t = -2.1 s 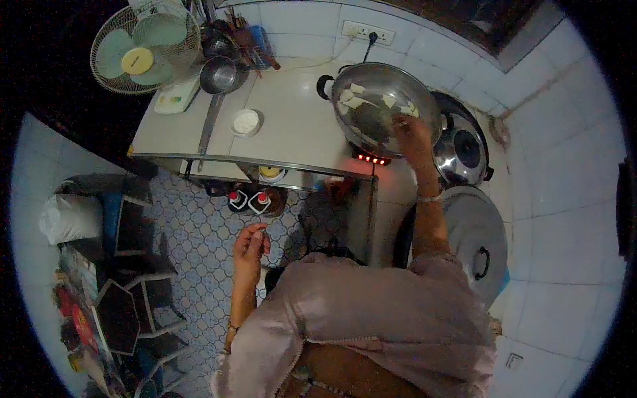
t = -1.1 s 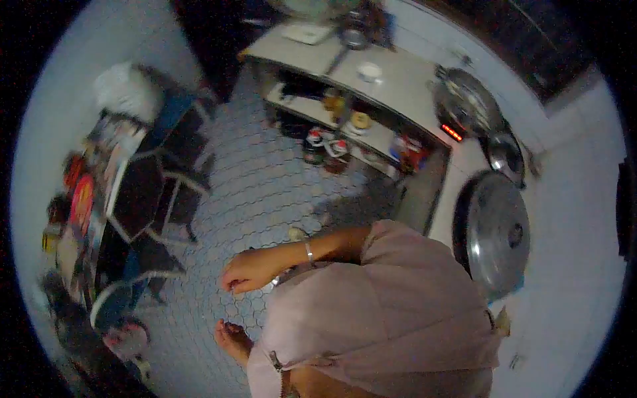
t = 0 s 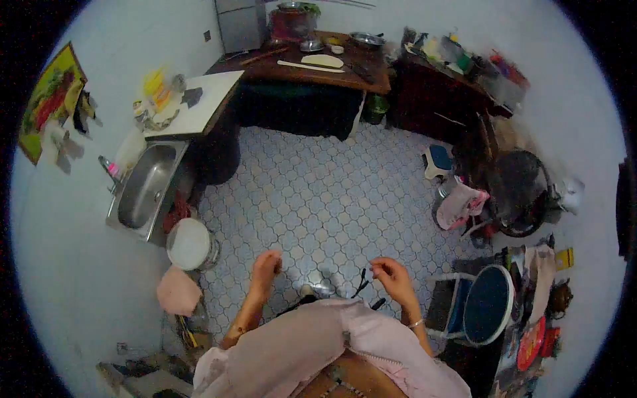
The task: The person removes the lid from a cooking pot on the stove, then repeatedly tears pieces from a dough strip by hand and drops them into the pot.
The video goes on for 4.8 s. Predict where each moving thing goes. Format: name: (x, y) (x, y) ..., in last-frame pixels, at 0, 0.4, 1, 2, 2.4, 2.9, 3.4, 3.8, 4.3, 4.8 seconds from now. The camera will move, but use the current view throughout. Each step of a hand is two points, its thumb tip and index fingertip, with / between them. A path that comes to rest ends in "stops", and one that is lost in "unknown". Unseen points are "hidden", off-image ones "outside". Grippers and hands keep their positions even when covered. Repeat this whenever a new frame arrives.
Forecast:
long dough strip: (311, 67) (311, 67) (311, 67) (308, 75) (310, 59) (311, 21) (325, 33) (331, 61) (366, 103) (399, 187)
left hand: (277, 254)/(280, 256) (320, 139)/(323, 143) (279, 75)/(279, 77) (279, 65)/(275, 67) (290, 50)/(289, 52) (302, 12)/(307, 13) (337, 24)/(339, 24) (346, 52)/(346, 57) (382, 101)/(383, 104) (422, 200)/(417, 201)
right hand: (376, 269)/(374, 264) (379, 146)/(377, 146) (336, 59)/(335, 61) (339, 68)/(338, 70) (336, 51)/(336, 52) (333, 13)/(334, 14) (339, 26)/(341, 28) (339, 52)/(343, 55) (377, 95)/(378, 101) (409, 192)/(408, 195)

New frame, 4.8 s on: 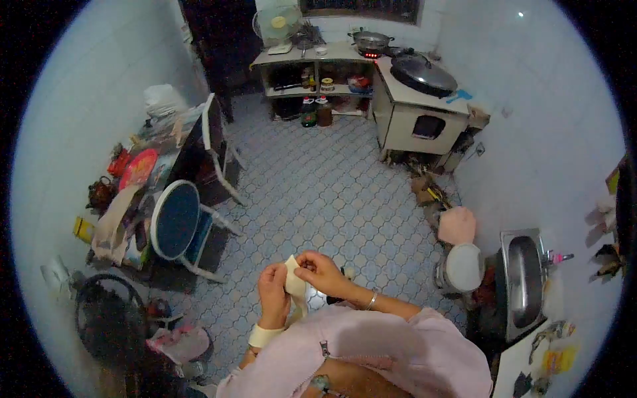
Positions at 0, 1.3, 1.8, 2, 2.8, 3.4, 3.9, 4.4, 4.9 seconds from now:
long dough strip: (297, 297) (338, 39) (351, 25) (346, 23) (348, 17) (356, 19) stops
left hand: (278, 265)/(282, 266) (334, 54)/(334, 55) (343, 37)/(344, 38) (338, 33)/(339, 34) (343, 28)/(343, 28) (346, 28)/(347, 28) (349, 27)/(349, 28) (345, 27)/(346, 28) (350, 29)/(350, 30)
right hand: (296, 269)/(297, 268) (337, 54)/(338, 54) (346, 37)/(346, 39) (343, 35)/(343, 36) (344, 25)/(344, 26) (350, 26)/(350, 27) stops

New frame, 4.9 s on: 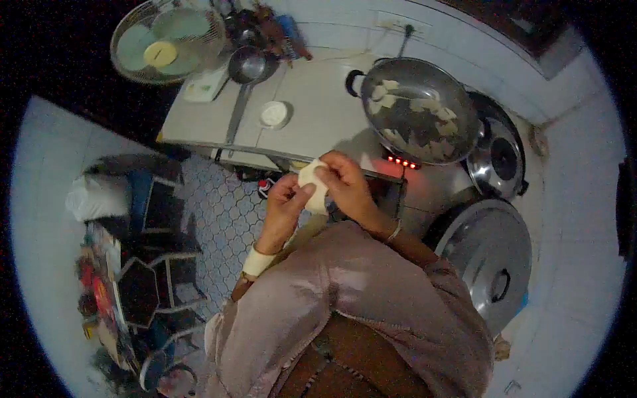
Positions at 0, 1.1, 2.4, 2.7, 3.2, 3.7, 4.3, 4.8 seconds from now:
long dough strip: (316, 202) (292, 226) (288, 252) (260, 267) stops
steel and glass pot lid with black knob: (496, 157) (496, 157) (477, 99) (418, 110) (415, 108) (420, 108) stops
left hand: (308, 187)/(310, 183) (281, 190)/(286, 186) (225, 217)/(230, 215) (200, 244)/(209, 240) (196, 255)/(205, 252) (198, 248)/(210, 246) (202, 247)/(213, 243) (203, 246)/(212, 241)
right hand: (316, 171)/(315, 169) (462, 108)/(460, 98) (509, 90)/(515, 76) (440, 85)/(438, 68) (431, 87)/(431, 70) (408, 108)/(410, 84) (284, 260)/(275, 253) (285, 259)/(274, 252)

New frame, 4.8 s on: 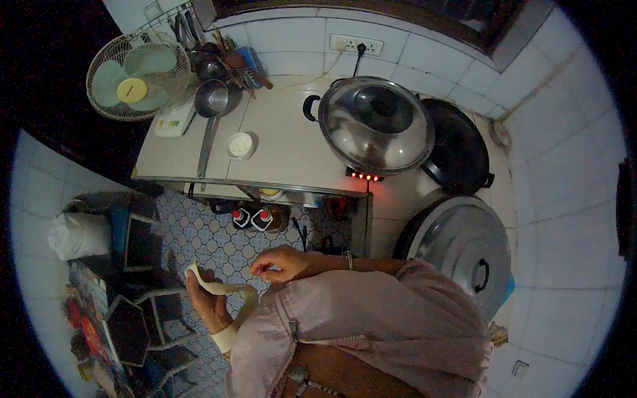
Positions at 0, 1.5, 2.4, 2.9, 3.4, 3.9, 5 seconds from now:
long dough strip: (240, 291) (242, 294) (236, 295) (231, 290) (231, 281) (217, 296) (221, 347)
left hand: (186, 272)/(195, 268) (187, 278)/(194, 273) (187, 280)/(194, 279) (186, 271)/(194, 272) (195, 260)/(201, 260) (200, 274)/(209, 274) (206, 333)/(210, 327)
right hand: (263, 278)/(253, 272) (262, 284)/(252, 278) (303, 196)/(296, 190) (274, 234)/(266, 227) (233, 259)/(221, 251) (211, 273)/(204, 264) (211, 332)/(209, 325)

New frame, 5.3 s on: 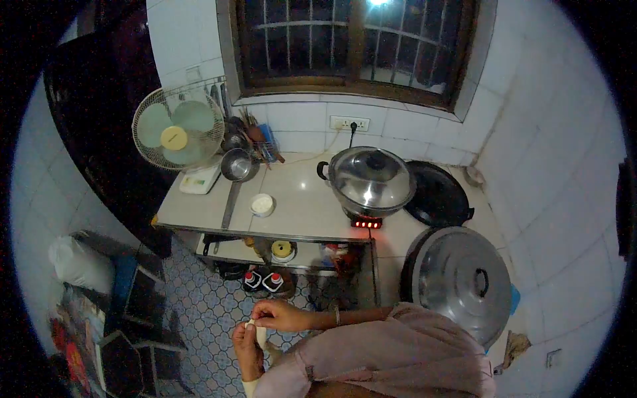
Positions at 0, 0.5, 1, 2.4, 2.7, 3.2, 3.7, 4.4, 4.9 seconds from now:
long dough strip: (264, 341) (275, 334) (281, 332) (266, 334) (268, 333) (264, 329) (252, 318) (257, 323) (285, 340)
left hand: (248, 325)/(251, 325) (257, 318)/(260, 320) (269, 317)/(269, 319) (234, 297)/(240, 298) (219, 306)/(232, 302) (229, 316)/(241, 313) (252, 313)/(258, 310) (215, 324)/(221, 318) (241, 320)/(245, 311)
right hand: (256, 325)/(255, 318) (273, 320)/(271, 315) (277, 314)/(276, 310) (266, 338)/(265, 332) (253, 314)/(246, 314) (249, 278)/(233, 266) (239, 267)/(225, 245) (242, 292)/(230, 284) (255, 321)/(259, 314)

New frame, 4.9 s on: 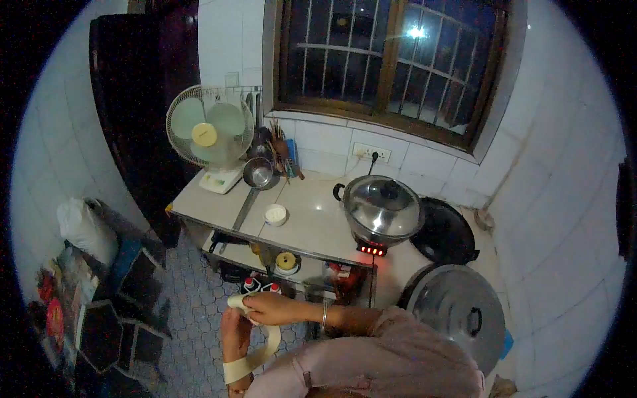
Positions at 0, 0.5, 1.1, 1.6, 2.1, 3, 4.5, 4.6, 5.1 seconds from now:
long dough strip: (272, 336) (257, 329) (259, 331) (253, 327) (250, 335) (252, 322) (257, 326) (256, 323) (256, 331)
left hand: (235, 308)/(240, 301) (249, 312)/(251, 306) (246, 306)/(248, 302) (241, 304)/(247, 301) (240, 309)/(245, 308) (254, 316)/(256, 315) (259, 318)/(258, 317) (259, 318)/(259, 320) (261, 324)/(260, 323)
right hand: (247, 313)/(253, 307) (249, 299)/(247, 301) (251, 302)/(247, 297) (254, 301)/(253, 298) (246, 306)/(246, 303) (247, 303)/(248, 301) (257, 302)/(255, 301) (256, 305)/(255, 305) (254, 311)/(252, 306)

